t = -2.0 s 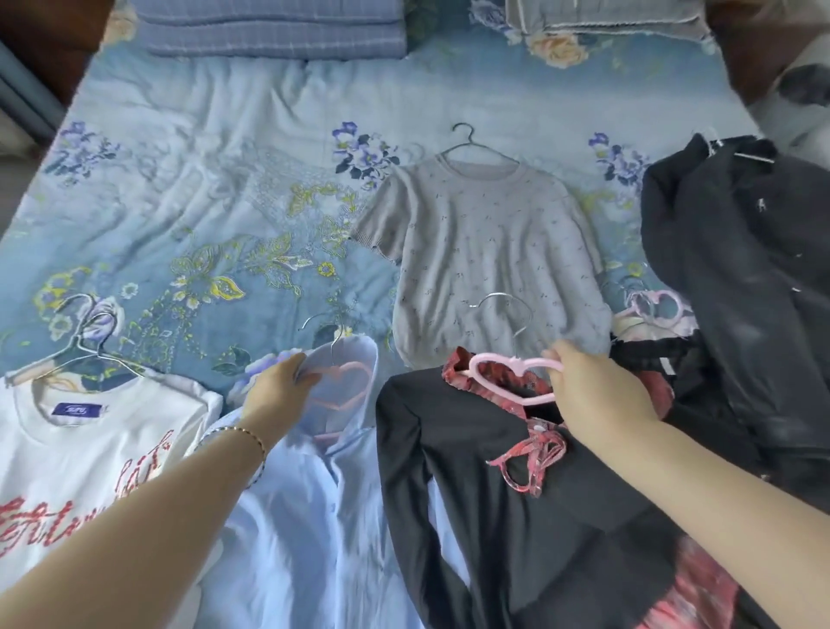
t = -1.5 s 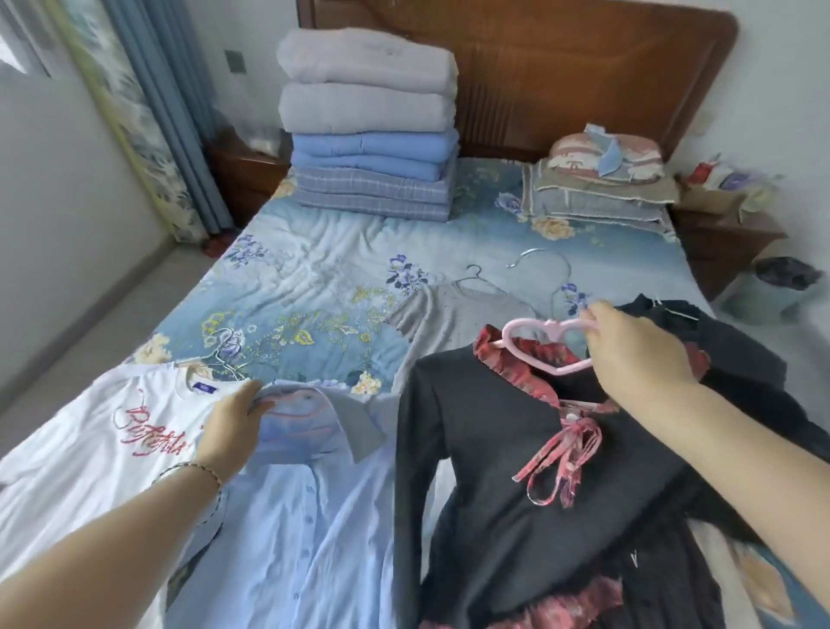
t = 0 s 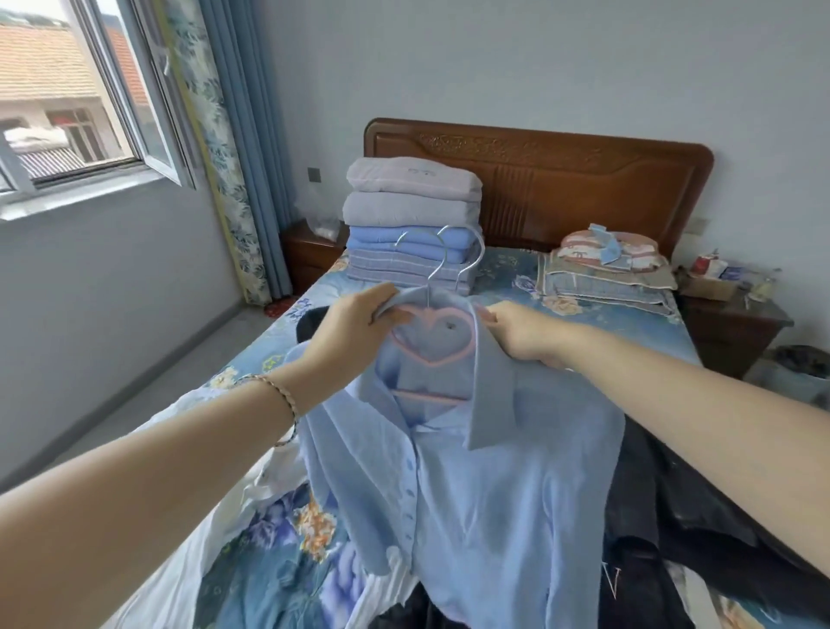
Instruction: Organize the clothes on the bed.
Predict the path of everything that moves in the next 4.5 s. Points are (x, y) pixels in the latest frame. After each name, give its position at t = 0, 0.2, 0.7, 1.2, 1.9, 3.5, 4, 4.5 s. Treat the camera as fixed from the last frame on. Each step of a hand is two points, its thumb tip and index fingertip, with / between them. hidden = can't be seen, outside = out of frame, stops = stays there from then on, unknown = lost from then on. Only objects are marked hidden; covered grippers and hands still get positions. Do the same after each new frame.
light blue shirt on pink heart hanger: (460, 454) (450, 479) (355, 495) (283, 500) (263, 591) (406, 495) (361, 483) (328, 477)
black top with red plaid trim on hanger: (311, 324) (314, 312) (253, 343) (188, 376) (418, 461) (439, 441) (417, 406) (412, 405)
black satin shirt on wire hanger: (635, 584) (635, 584) (635, 584) (635, 584) (635, 584) (564, 504) (544, 491) (465, 402)
left hand: (404, 313)/(393, 325) (386, 308)/(382, 314) (320, 377)/(292, 301) (180, 428)/(176, 431) (314, 423)/(286, 421) (388, 437)/(390, 435) (348, 401)/(347, 395) (337, 380)/(337, 376)
right hand: (454, 313)/(459, 340) (429, 298)/(429, 338) (356, 336)/(370, 341) (275, 373)/(304, 369) (309, 423)/(325, 420) (564, 424)/(568, 434) (543, 360)/(552, 367) (429, 291)/(430, 304)

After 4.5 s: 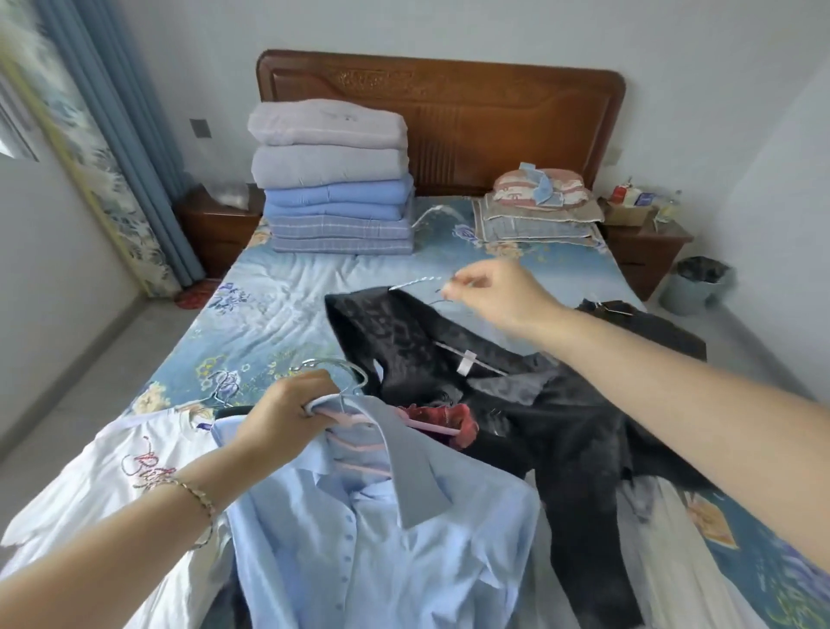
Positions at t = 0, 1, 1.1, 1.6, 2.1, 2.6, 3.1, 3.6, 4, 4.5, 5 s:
light blue shirt on pink heart hanger: (370, 545) (373, 583) (377, 586) (382, 576) (391, 503) (382, 435) (350, 550) (320, 536) (334, 509) (318, 519) (318, 519)
black top with red plaid trim on hanger: (447, 425) outside outside outside outside (210, 537) (259, 431) (280, 385) (310, 379) hidden hidden
black satin shirt on wire hanger: (545, 428) (539, 516) (541, 524) (581, 593) (559, 601) hidden hidden (334, 404) (353, 355) (523, 459) (523, 459)
left hand: (342, 411)/(347, 411) (313, 450)/(326, 424) (317, 443)/(331, 437) (333, 438)/(348, 433) (288, 402)/(283, 366) (238, 383)/(190, 386) (117, 464)/(93, 444) (239, 408)/(229, 417) (275, 395)/(272, 401) (352, 439)/(362, 436) (473, 443)/(479, 450)
right hand: (441, 281)/(441, 295) (441, 441)/(419, 442) (451, 456)/(420, 455) (410, 477)/(436, 467) (435, 385)/(429, 375) (410, 383)/(440, 376) (400, 381)/(435, 379) (368, 388)/(367, 389) (378, 390)/(371, 393) (425, 461)/(418, 462) (558, 458)/(552, 458)

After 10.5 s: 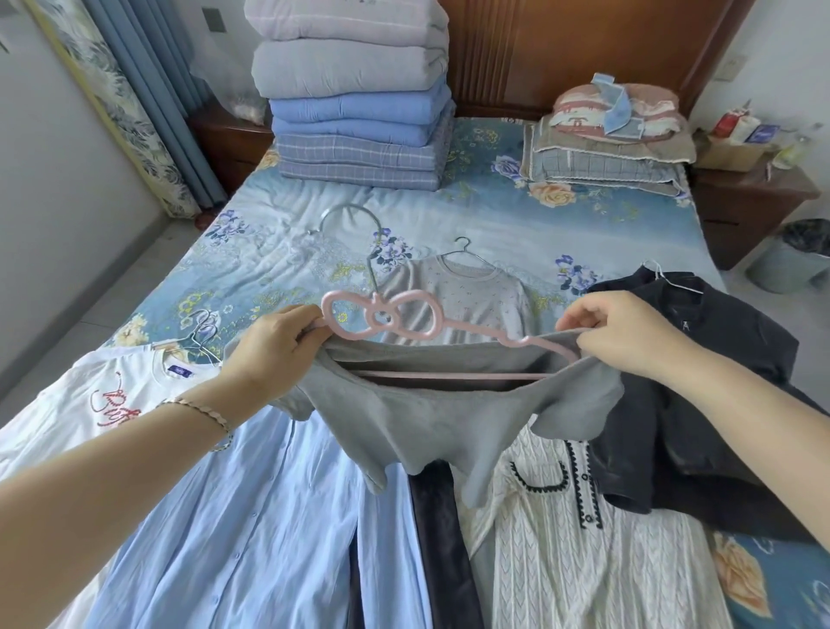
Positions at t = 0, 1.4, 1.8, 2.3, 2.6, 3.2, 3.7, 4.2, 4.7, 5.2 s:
gray scoop-neck T-shirt on pink bow hanger: (434, 421) (450, 366) (447, 347) (454, 355) (464, 352) stops
white knit cardigan with black trim on hanger: (577, 538) (577, 538) (577, 538) (577, 538) (577, 538) (540, 421) (590, 459) (626, 464) (808, 530) outside
left hand: (326, 322)/(318, 328) (355, 282)/(360, 283) (392, 261)/(384, 270) (407, 272)/(411, 244) (406, 364)/(408, 345) (486, 421)/(491, 415) (538, 445)/(537, 447) (566, 433)/(556, 447) (572, 368)/(542, 377) (362, 338)/(353, 305)
right hand: (587, 341)/(555, 337) (493, 282)/(513, 297) (495, 252)/(498, 257) (486, 264)/(507, 245) (488, 372)/(491, 358) (550, 427)/(561, 427) (607, 465)/(621, 463) (616, 478)/(600, 439) (744, 329)/(729, 302) (752, 182)/(729, 129)

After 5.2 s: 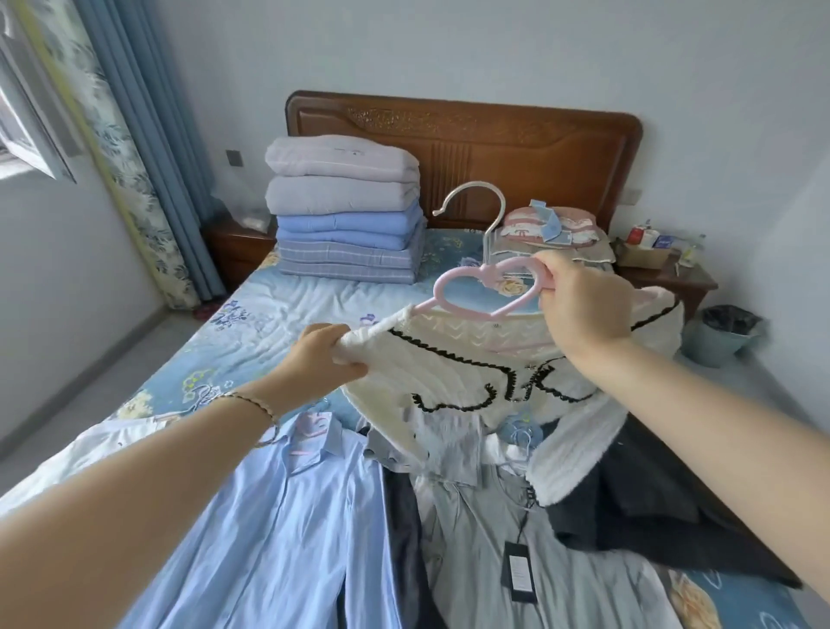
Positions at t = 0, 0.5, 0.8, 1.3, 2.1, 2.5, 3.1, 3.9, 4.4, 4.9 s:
white knit cardigan with black trim on hanger: (499, 389) (264, 528) (223, 613) (262, 574) (297, 546) (306, 555) (307, 540) (308, 549) (304, 549) (292, 573)
left hand: (362, 363)/(357, 344) (50, 503)/(69, 476) (36, 480)/(0, 498) (145, 477)/(150, 478) (259, 441)/(272, 424) (279, 424)/(279, 416) (279, 426)/(285, 426) (293, 418)/(293, 421) (276, 450)/(286, 432) (223, 569)/(229, 561)
right hand: (543, 270)/(534, 249) (286, 352)/(303, 349) (248, 388)/(262, 397) (295, 451)/(300, 456) (322, 416)/(330, 404) (357, 444)/(372, 454) (352, 419)/(354, 423) (340, 434)/(353, 427) (347, 444)/(348, 435) (294, 575)/(305, 560)

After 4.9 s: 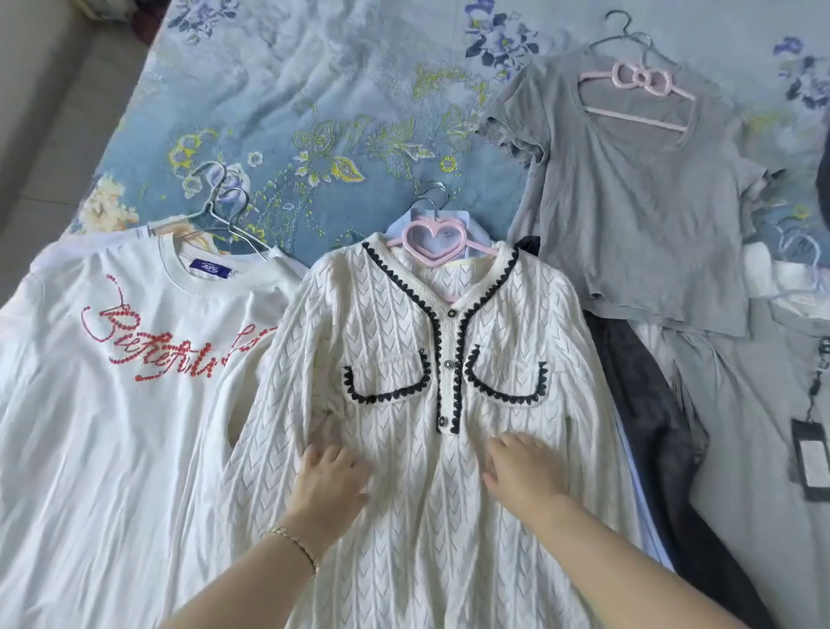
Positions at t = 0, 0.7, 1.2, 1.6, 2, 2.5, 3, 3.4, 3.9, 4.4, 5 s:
white knit cardigan with black trim on hanger: (434, 434) (426, 423) (427, 464) (395, 417) stops
gray-green tagged T-shirt on blue hanger: (765, 454) (765, 454) (765, 454) (765, 454) (765, 454) (728, 460) (776, 453) outside outside hidden hidden
left hand: (372, 484)/(370, 463) outside/(342, 614) (343, 604)/(371, 565) (572, 496)/(562, 490) (749, 417)/(732, 423) (731, 369)/(725, 380) (781, 365)/(771, 354) outside outside unknown
right hand: (482, 487)/(489, 460) (513, 625)/(499, 573) outside/(505, 626) (678, 542)/(674, 553) outside outside outside outside outside unknown

